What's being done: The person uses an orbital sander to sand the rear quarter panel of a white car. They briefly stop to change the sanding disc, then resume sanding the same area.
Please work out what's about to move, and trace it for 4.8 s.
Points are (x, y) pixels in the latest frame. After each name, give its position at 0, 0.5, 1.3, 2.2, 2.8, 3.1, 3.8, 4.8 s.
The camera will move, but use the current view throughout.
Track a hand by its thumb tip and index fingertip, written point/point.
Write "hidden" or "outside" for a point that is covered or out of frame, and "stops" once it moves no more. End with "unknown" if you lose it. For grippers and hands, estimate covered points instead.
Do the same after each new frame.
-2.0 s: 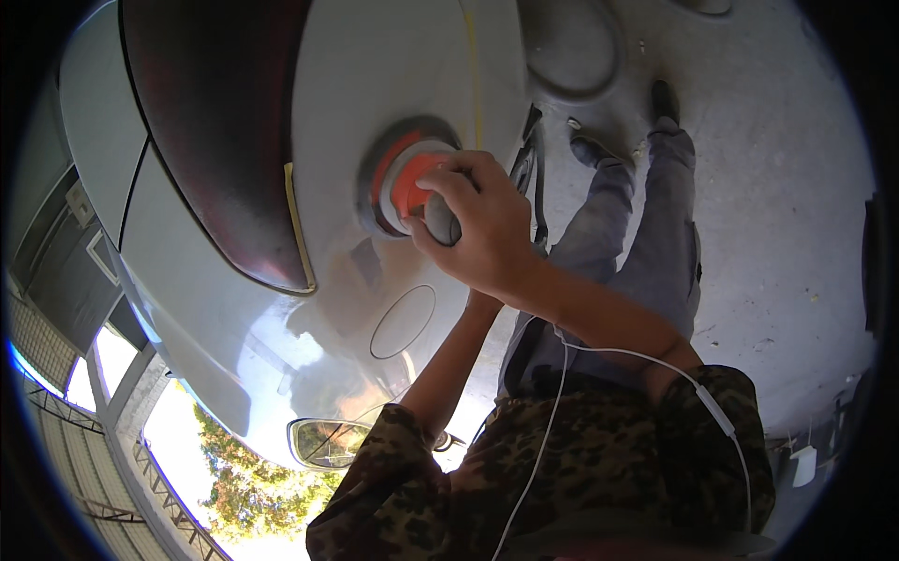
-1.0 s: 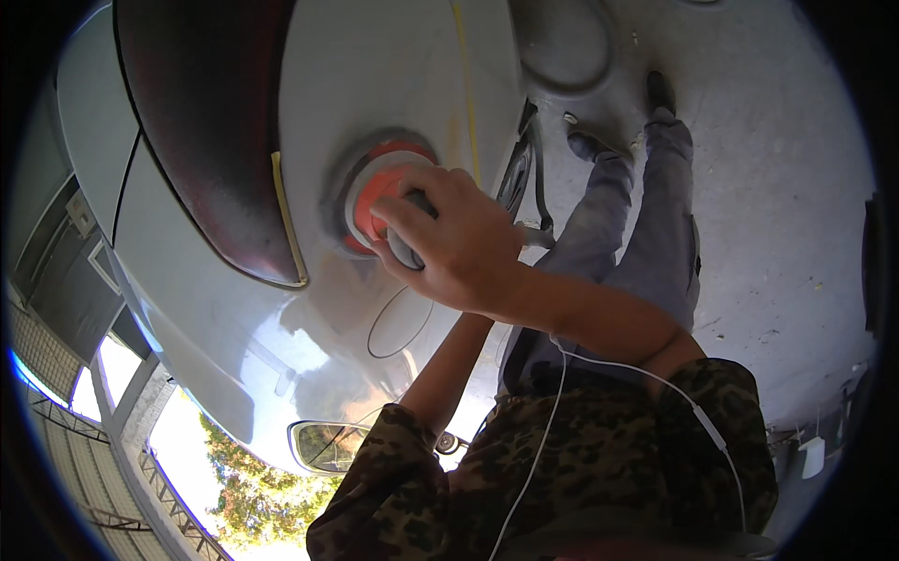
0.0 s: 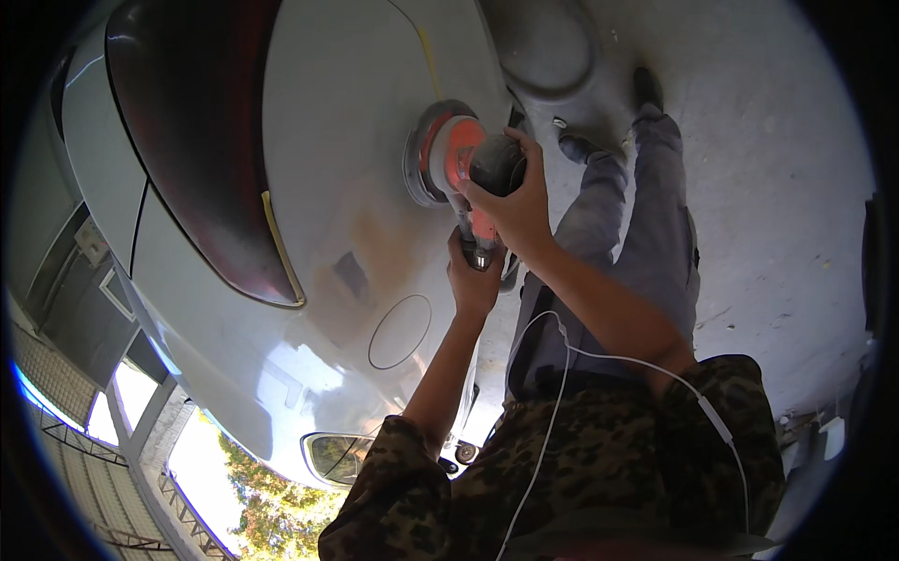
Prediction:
orange and grey orbital sander: (464, 161) (444, 163) (416, 141) (440, 105) (452, 86) (445, 90) (443, 93) (415, 138)
left hand: (502, 246)/(463, 226) (540, 317)/(525, 296) (544, 311)/(531, 291) (535, 321)/(519, 313) (545, 328)/(529, 302) (546, 325)/(529, 301) (543, 323)/(527, 301) (500, 246)/(491, 241)
right hand: (463, 188)/(502, 134) (449, 192)/(478, 135) (422, 168)/(444, 112) (442, 115)/(473, 73) (448, 100)/(481, 63) (443, 106)/(477, 64) (441, 109)/(478, 65) (423, 160)/(453, 105)

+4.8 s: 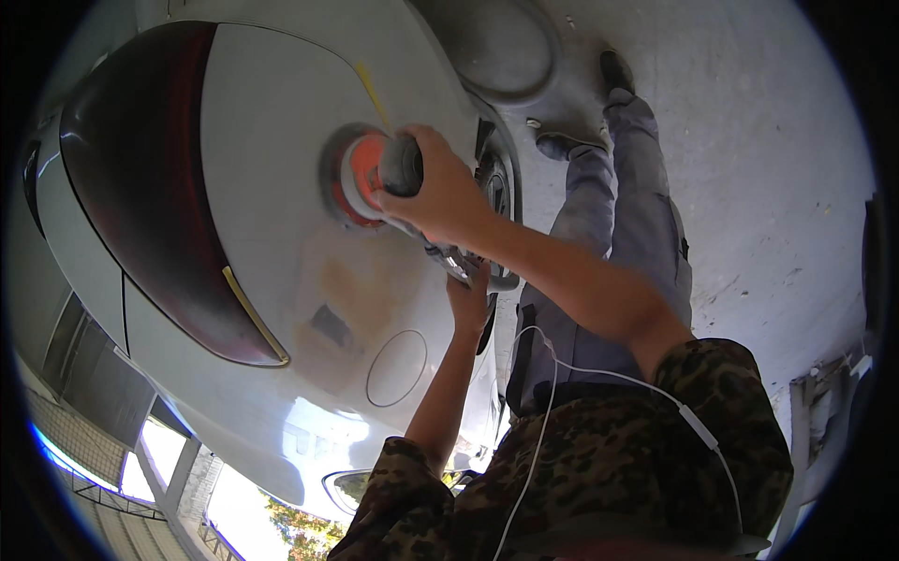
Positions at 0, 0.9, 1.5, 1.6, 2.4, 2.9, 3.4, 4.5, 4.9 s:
orange and grey orbital sander: (377, 174) (388, 119) (381, 162) (384, 159) (378, 163) (384, 155) (377, 179) (394, 190) (367, 202)
left hand: (486, 265)/(476, 260) (479, 244)/(474, 242) (487, 257)/(481, 253) (487, 258)/(482, 254) (487, 255)/(478, 246) (484, 257)/(475, 246) (483, 263)/(473, 253) (495, 273)/(479, 256) (483, 264)/(471, 251)
right hand: (382, 198)/(404, 134) (383, 136)/(417, 91) (384, 173)/(413, 119) (385, 174)/(414, 121) (381, 185)/(405, 128) (384, 175)/(411, 115) (379, 203)/(403, 140) (394, 213)/(411, 156) (372, 230)/(387, 166)

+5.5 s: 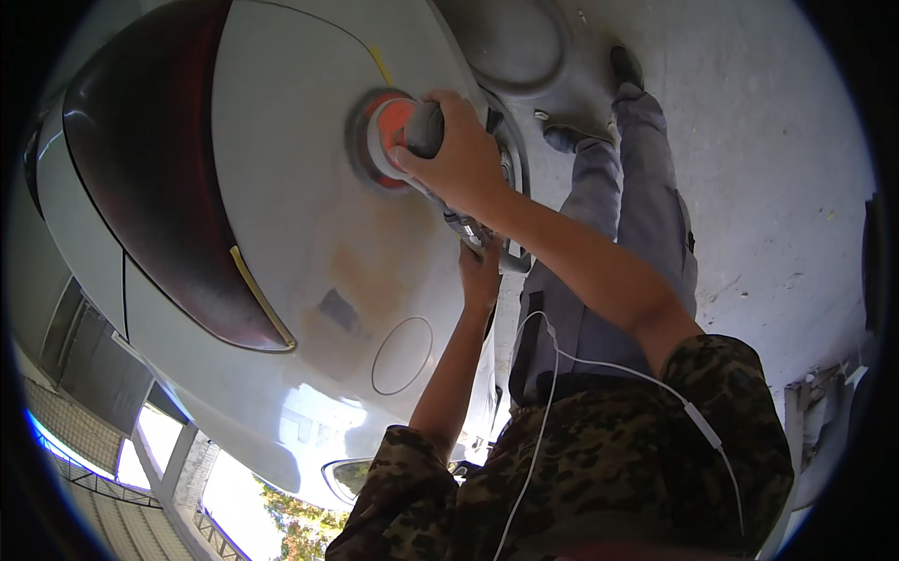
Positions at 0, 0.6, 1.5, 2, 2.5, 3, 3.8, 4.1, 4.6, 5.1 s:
orange and grey orbital sander: (400, 136) (402, 170) (437, 208) (409, 280) (409, 266) (410, 261) (384, 330) (406, 297) (409, 326) (412, 338)
left hand: (496, 242)/(486, 231) (495, 244)/(471, 228) (507, 270)/(491, 269) (492, 287)/(460, 282) (494, 292)/(472, 287) (497, 302)/(476, 293) (506, 318)/(487, 298) (516, 316)/(495, 293) (524, 326)/(501, 304) (519, 329)/(498, 307)
right hand: (396, 152)/(425, 96) (395, 198)/(411, 138) (434, 241)/(439, 194) (413, 324)/(402, 298) (408, 313)/(401, 286) (406, 314)/(405, 285) (401, 381)/(385, 380) (410, 362)/(402, 357) (416, 384)/(401, 388) (418, 390)/(401, 397)

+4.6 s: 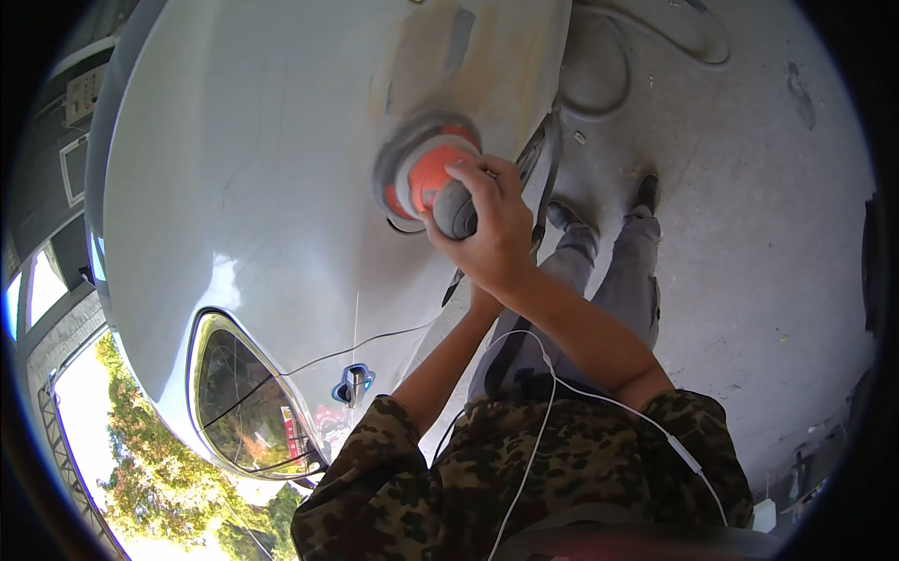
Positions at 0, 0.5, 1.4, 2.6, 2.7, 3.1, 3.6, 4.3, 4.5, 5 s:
orange and grey orbital sander: (438, 178) (431, 195) (460, 149) (479, 200) (479, 192) (473, 202) (464, 190) (450, 201) (428, 220) (426, 238)
left hand: (526, 266)/(509, 238) (522, 266)/(506, 237) (515, 245)/(491, 213) (522, 271)/(503, 252) (520, 266)/(500, 248) (513, 261)/(495, 245) (504, 259)/(486, 239) (496, 261)/(476, 239) (494, 269)/(475, 247) (488, 293)/(469, 272)
right hand: (435, 215)/(453, 168) (427, 232)/(436, 191) (446, 185)/(476, 141) (477, 236)/(499, 184) (478, 228)/(499, 178) (467, 240)/(484, 191) (459, 225)/(489, 178) (455, 235)/(481, 184) (445, 252)/(462, 196) (443, 274)/(458, 219)

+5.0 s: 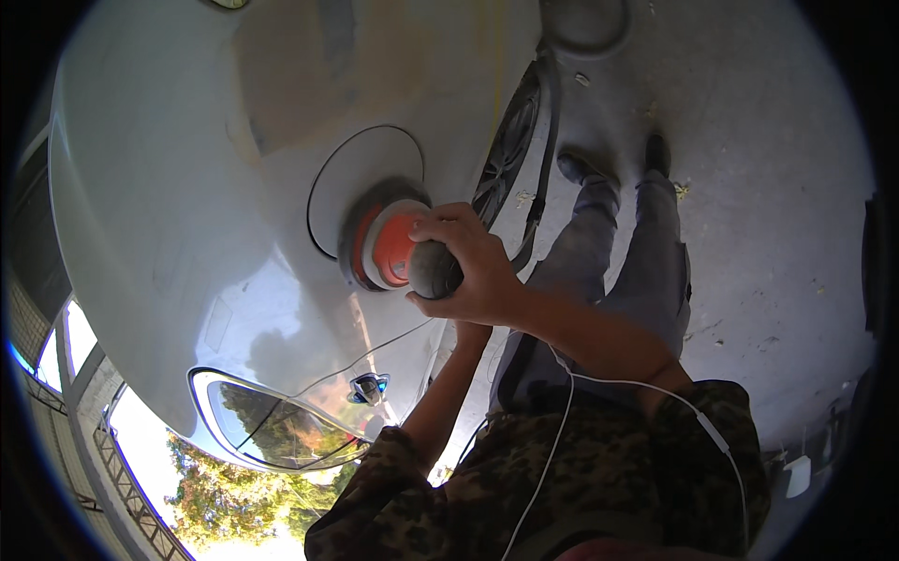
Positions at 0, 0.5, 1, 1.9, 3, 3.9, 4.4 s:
orange and grey orbital sander: (402, 243) (473, 130) (453, 227) (454, 137) (449, 113) (455, 73) (436, 105)
left hand: (492, 283)/(468, 260) (512, 231)/(484, 216) (500, 276)/(472, 246) (509, 235)/(479, 213) (511, 215)/(486, 194) (513, 195)/(486, 164) (517, 214)/(494, 186)
right hand: (415, 296)/(414, 235) (468, 157)/(499, 112) (454, 252)/(478, 210) (456, 164)/(494, 119) (454, 134)/(496, 90) (452, 93)/(505, 51) (442, 129)/(487, 84)

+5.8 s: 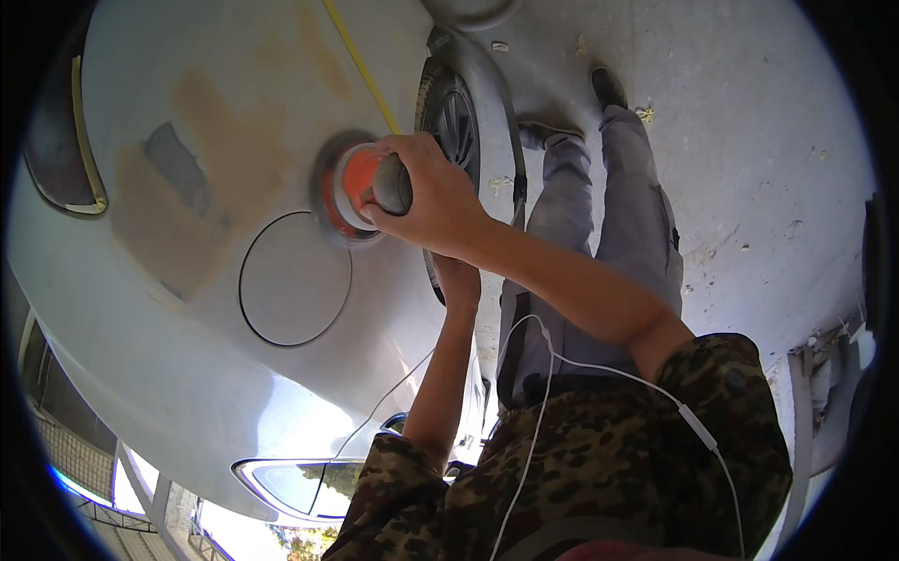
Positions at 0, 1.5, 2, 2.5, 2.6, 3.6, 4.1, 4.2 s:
orange and grey orbital sander: (364, 185) (378, 201) (345, 135) (346, 106) (349, 105) (346, 189) (364, 171) (377, 192)
left hand: (471, 236)/(453, 219) (485, 247)/(464, 228) (472, 195)/(440, 177) (462, 188)/(440, 173) (464, 189)/(439, 173) (476, 233)/(463, 220) (476, 236)/(444, 219) (480, 243)/(450, 230)
right hand: (373, 212)/(381, 150) (382, 226)/(386, 172) (351, 155)/(368, 98) (343, 128)/(369, 73) (346, 127)/(373, 73) (362, 217)/(362, 161) (375, 199)/(382, 144) (382, 212)/(388, 159)

